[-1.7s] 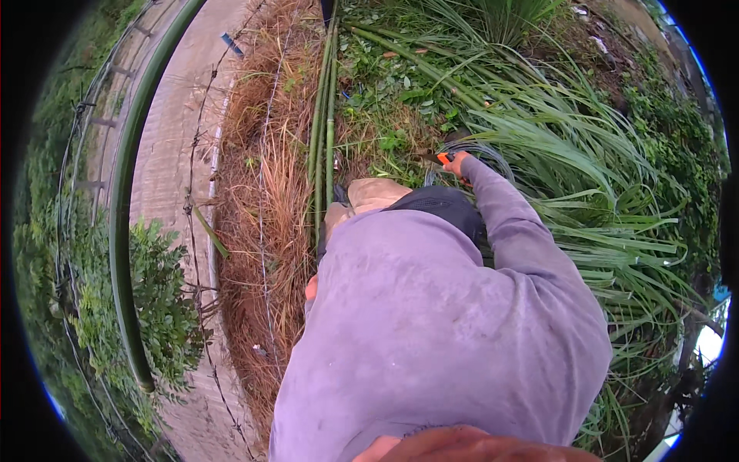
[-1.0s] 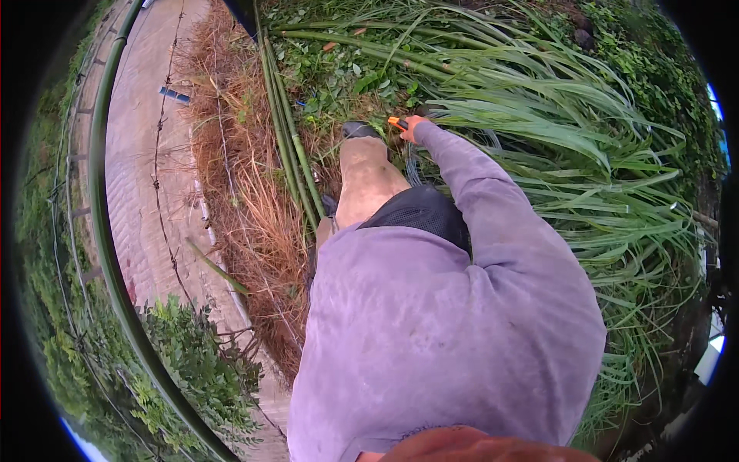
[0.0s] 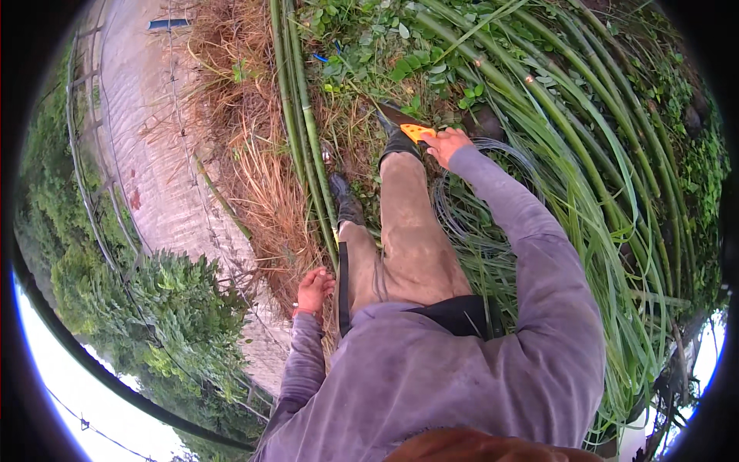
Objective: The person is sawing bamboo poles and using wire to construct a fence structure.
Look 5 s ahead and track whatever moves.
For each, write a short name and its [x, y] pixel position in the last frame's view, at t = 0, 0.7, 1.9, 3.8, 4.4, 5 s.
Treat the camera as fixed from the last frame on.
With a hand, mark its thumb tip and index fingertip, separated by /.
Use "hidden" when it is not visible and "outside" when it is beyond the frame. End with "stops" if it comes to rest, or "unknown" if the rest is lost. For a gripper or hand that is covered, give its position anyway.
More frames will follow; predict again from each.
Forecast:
hand saw with orange handle: [409, 127] [387, 80] hidden hidden hidden hidden
thick green bamboo pole: [514, 98] [516, 124] hidden outside outside [318, 441]
left hand: [320, 270]/[322, 266] [301, 313]/[302, 308] unknown
right hand: [431, 148]/[425, 134] [492, 96]/[494, 91] unknown

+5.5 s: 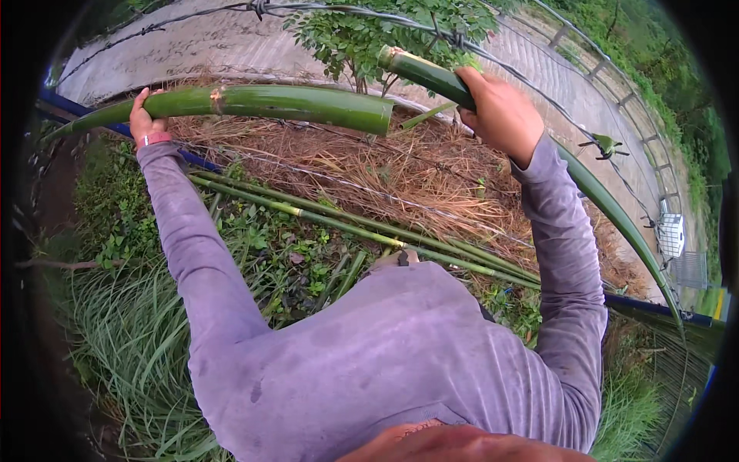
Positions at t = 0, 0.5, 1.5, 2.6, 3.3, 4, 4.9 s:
thick green bamboo pole: [167, 104] [163, 110] [170, 95] [169, 93] [208, 72] [192, 105] [212, 103]
long dark green bamboo pole: [589, 187] [585, 188] [584, 190] [596, 216] [627, 251] [629, 251] [655, 302]
left hand: [147, 85]/[150, 86] [142, 98]/[143, 100] [150, 83]/[150, 87] [150, 78]/[152, 79] [184, 60]/[183, 62] [173, 87]/[179, 87] [224, 83]/[231, 82]
right hand: [469, 108]/[465, 71] [468, 115]/[469, 83] [470, 118]/[462, 78] [465, 148]/[454, 112] [507, 159]/[512, 134] [491, 171]/[495, 149] [501, 197]/[503, 162]

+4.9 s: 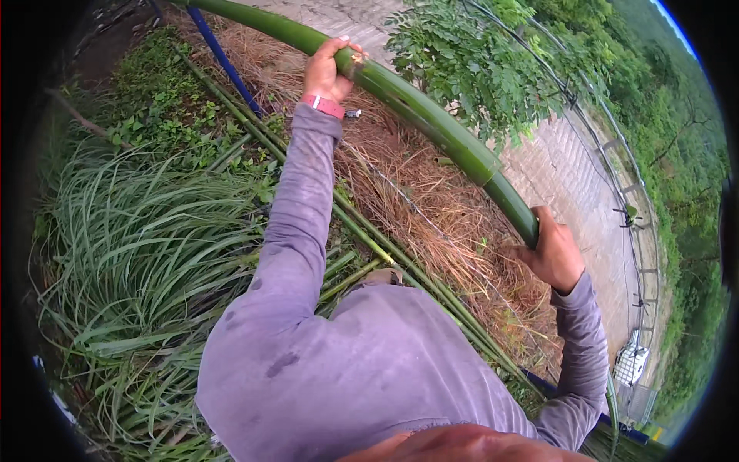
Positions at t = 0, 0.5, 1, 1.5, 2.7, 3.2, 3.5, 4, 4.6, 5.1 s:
thick green bamboo pole: [318, 44] [323, 45] [395, 107] [404, 111] [340, 87] [448, 123] [437, 130] [442, 129] [442, 150] [485, 185]
long dark green bamboo pole: [608, 393] [606, 350] [615, 408] [610, 377] [598, 375] [604, 355] [600, 359] stops
left hand: [339, 35]/[344, 37] [336, 34]/[342, 41] [407, 90]/[412, 95] [394, 85]/[400, 91] [435, 108]/[429, 99] [416, 84]/[419, 94] [391, 110]/[397, 94] [424, 104]/[433, 109] [421, 118]/[444, 128] [364, 298]/[350, 288]
right hand: [520, 245]/[533, 217] [532, 257]/[545, 237] [525, 272]/[534, 249] [548, 296]/[554, 284] [566, 301]/[572, 297] [571, 300]/[578, 291] [564, 309]/[569, 299] [559, 316]/[586, 293] [481, 390]/[486, 389] [433, 377]/[408, 375]

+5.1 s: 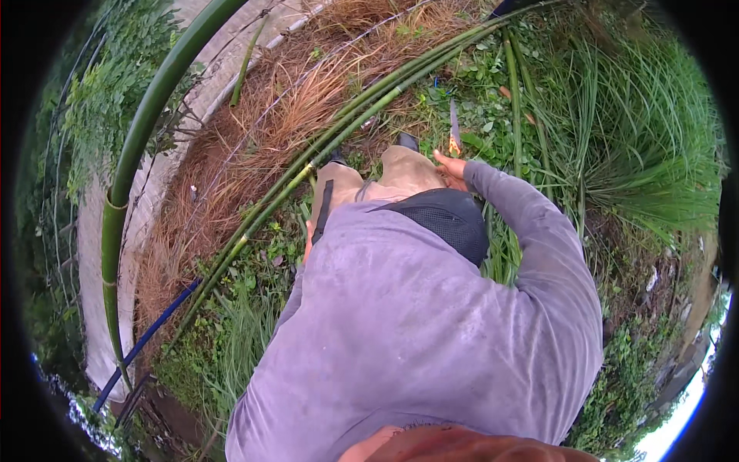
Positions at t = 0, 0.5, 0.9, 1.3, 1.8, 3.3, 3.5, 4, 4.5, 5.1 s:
blue-handled pliers: [436, 82] [436, 82] [436, 82] [436, 82] [436, 82] [449, 81] [451, 94] [467, 108] [440, 105] [421, 204]
left hand: [317, 221]/[315, 227] [302, 203]/[310, 217] [310, 162]/[303, 169] [320, 176]/[312, 175] [415, 101]/[407, 104] [446, 87]/[443, 85] [446, 75]/[446, 81] [474, 108]/[469, 115] [438, 102]/[433, 110] [409, 111]/[396, 100]
right hand: [431, 152]/[429, 175] [376, 187]/[398, 168] [379, 179]/[391, 173] [429, 175]/[438, 176] [404, 160]/[423, 153] [435, 164]/[447, 177] [434, 153]/[450, 162] [455, 112]/[485, 98] [435, 116]/[456, 115] [406, 216]/[413, 218]

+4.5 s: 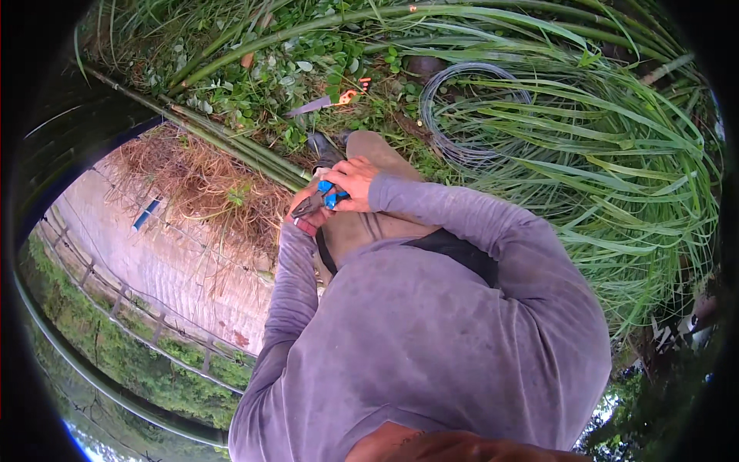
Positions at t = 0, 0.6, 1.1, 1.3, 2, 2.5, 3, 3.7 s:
blue-handled pliers: [322, 198] [430, 149] [482, 162] [477, 172] [405, 122] [422, 105] [430, 102] [419, 97]
thin length of wire: hidden hidden [448, 157] [432, 144] [378, 147] [373, 145] [390, 159] [402, 200]
left hand: [314, 187]/[325, 181] [331, 190]/[320, 197] [450, 154]/[450, 163] [425, 143]/[426, 141] [369, 159]/[371, 145] [364, 163]/[367, 147] [379, 182]/[378, 166] [397, 219]/[394, 207]
right hand: [339, 205]/[325, 176] [445, 163]/[445, 150] [474, 171]/[475, 170] [473, 182]/[469, 178] [408, 133]/[403, 124] [417, 111]/[416, 108] [424, 106]/[423, 106] [424, 105]/[431, 99]

